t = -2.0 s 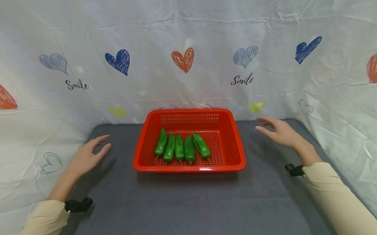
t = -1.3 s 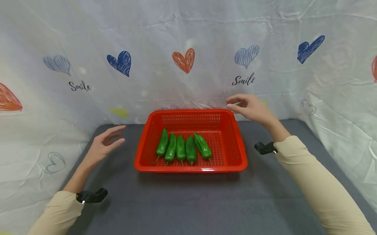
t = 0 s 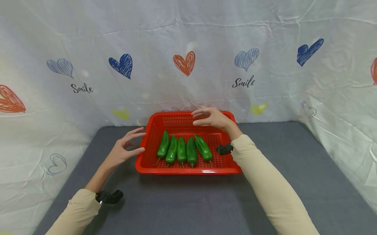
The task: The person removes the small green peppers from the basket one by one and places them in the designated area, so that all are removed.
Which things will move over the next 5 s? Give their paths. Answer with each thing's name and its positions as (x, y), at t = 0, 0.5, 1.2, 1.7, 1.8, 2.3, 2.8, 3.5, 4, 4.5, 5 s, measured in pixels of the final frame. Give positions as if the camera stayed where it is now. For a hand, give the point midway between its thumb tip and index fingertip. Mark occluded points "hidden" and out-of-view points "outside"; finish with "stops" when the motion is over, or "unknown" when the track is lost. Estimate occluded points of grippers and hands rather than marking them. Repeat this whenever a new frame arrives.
small green pepper: (203, 149) (203, 149) (203, 149) (203, 149) (202, 149) (202, 149) (201, 149) (200, 141) (202, 137) (203, 135) (211, 132)
right hand: (192, 119) (193, 125) (190, 130) (192, 136) (192, 137) (193, 138) (192, 137) (192, 128) (193, 124) (195, 120) (203, 115)

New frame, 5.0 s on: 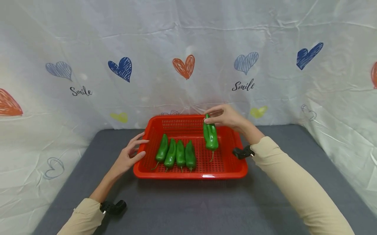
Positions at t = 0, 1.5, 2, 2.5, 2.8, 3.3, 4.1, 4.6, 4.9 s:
small green pepper: (210, 136) (250, 127) (256, 136) (254, 141) (252, 143) (250, 144) stops
right hand: (202, 119) (245, 111) (250, 120) (248, 127) (246, 129) (243, 131) (252, 129) (257, 124) (252, 123)

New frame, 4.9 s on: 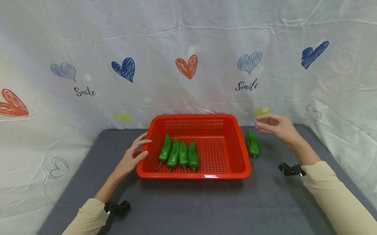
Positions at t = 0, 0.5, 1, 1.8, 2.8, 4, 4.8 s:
right hand: (256, 123) (244, 118) (229, 112) (201, 110) (184, 118) (187, 135) (189, 141)

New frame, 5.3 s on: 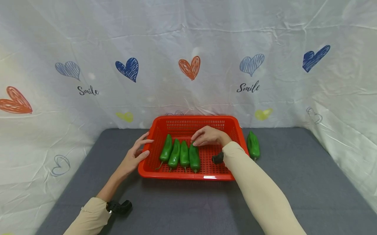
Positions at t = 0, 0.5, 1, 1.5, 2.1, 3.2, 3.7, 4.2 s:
small green pepper: (194, 157) (194, 156) (194, 155) (194, 152) (193, 146) (191, 133) (195, 132) (206, 130)
right hand: (191, 143) (191, 142) (190, 142) (188, 139) (189, 132) (187, 118) (192, 116) (204, 115)

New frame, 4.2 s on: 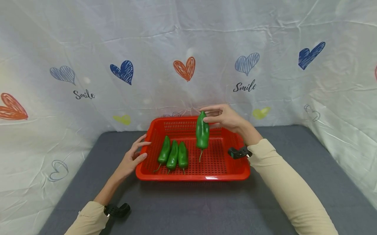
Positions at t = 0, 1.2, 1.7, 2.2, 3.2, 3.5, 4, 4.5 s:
small green pepper: (203, 131) (235, 127) (250, 128) (258, 135) (261, 144) stops
right hand: (200, 116) (236, 112) (252, 114) (260, 120) (262, 131) (263, 132) (264, 132) (270, 127)

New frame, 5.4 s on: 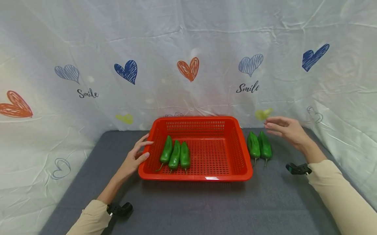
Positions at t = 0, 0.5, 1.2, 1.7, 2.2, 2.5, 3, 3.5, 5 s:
right hand: (266, 124) (252, 115) (234, 109) (220, 107) (207, 109) (198, 114) (188, 121) (181, 127) (182, 143)

